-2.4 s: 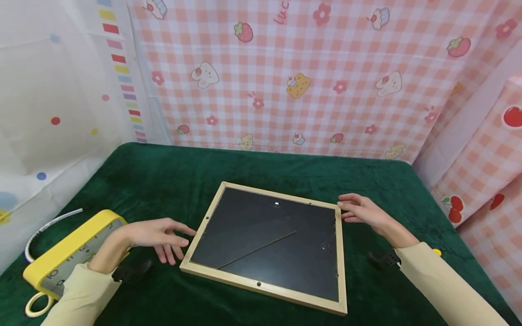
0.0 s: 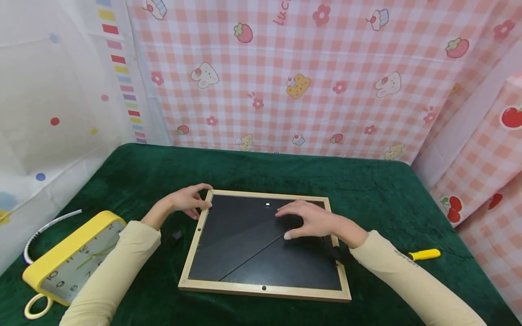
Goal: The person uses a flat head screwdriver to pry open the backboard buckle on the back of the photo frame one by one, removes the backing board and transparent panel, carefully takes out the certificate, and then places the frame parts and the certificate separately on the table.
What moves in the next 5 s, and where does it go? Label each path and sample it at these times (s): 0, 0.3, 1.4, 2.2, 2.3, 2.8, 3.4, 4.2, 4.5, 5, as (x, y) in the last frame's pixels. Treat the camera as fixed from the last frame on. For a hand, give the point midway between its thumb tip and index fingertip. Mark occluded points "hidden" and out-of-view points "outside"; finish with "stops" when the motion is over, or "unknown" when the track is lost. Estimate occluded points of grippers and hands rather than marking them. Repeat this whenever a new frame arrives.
wooden photo frame: (266, 240) (266, 240) (266, 246) (267, 256) stops
black backing board: (266, 240) (266, 240) (266, 246) (267, 254) (267, 254) (267, 254) (267, 254) (268, 253) (261, 248) (270, 249)
left hand: (213, 194) (214, 196) (212, 202) stops
right hand: (279, 223) (268, 230) (266, 235) (267, 242) (268, 243) (268, 240) (270, 239) (270, 240) (266, 234) (272, 235)

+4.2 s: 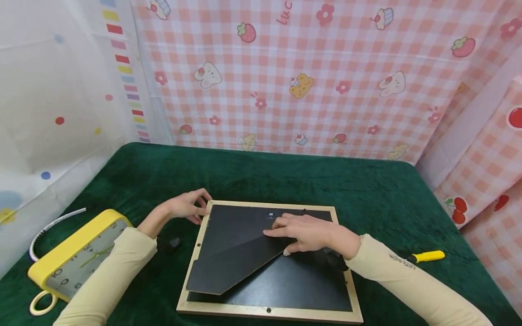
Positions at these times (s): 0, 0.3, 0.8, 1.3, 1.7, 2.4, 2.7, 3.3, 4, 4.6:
black backing board: (270, 253) (263, 248) (271, 250) (283, 250) (289, 252) (288, 252) (287, 253) (312, 234) (372, 206) (387, 196)
right hand: (272, 240) (268, 234) (274, 235) (284, 235) (292, 232) (337, 206) (336, 209) (367, 202) (433, 209) (444, 220)

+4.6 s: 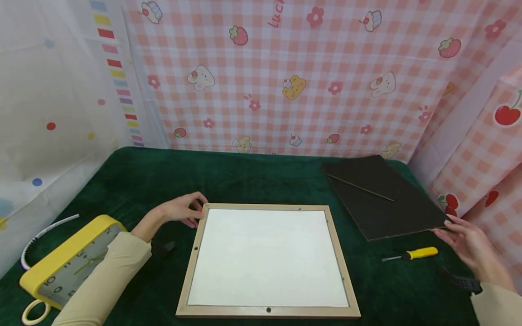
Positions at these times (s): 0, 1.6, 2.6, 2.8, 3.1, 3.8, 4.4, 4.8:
pink-bordered certificate: (268, 256) (268, 256) (268, 256) (268, 256) (268, 256) (268, 256) (268, 256) (268, 237)
right hand: (437, 216) (416, 213) (321, 224) (301, 234) (267, 259) (212, 289) (201, 291) (200, 292)

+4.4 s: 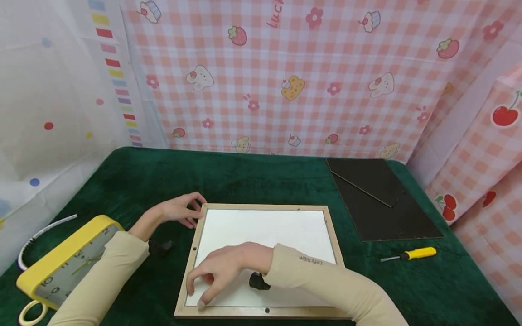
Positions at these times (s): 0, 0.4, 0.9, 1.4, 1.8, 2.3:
pink-bordered certificate: (266, 235) (266, 238) (266, 239) (267, 230) (274, 260) hidden
right hand: (199, 292) (198, 293) (201, 291) (208, 264) (238, 228) unknown

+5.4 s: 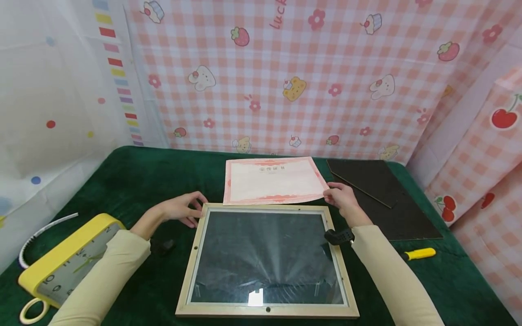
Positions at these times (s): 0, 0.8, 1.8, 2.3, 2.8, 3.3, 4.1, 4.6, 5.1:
right hand: (322, 186) (320, 189) (318, 191) (312, 187) (266, 244) (244, 295) (241, 307) (242, 304) (242, 302)

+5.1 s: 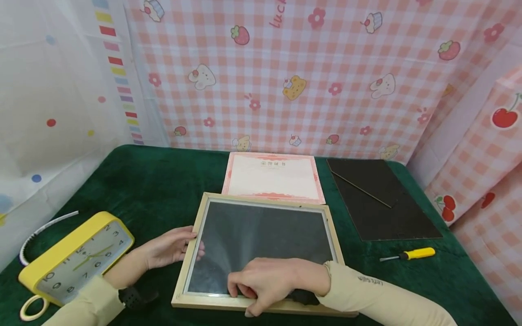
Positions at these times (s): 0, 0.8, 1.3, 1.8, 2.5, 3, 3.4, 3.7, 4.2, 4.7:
transparent panel: (264, 249) (265, 240) (265, 241) (277, 230) (322, 237) (362, 190) (345, 173) (332, 172) (298, 180) (247, 180)
right hand: (240, 300) (211, 282) (192, 291) (211, 252) (282, 177) (373, 131) (408, 118) (390, 133) (361, 153) (311, 166)

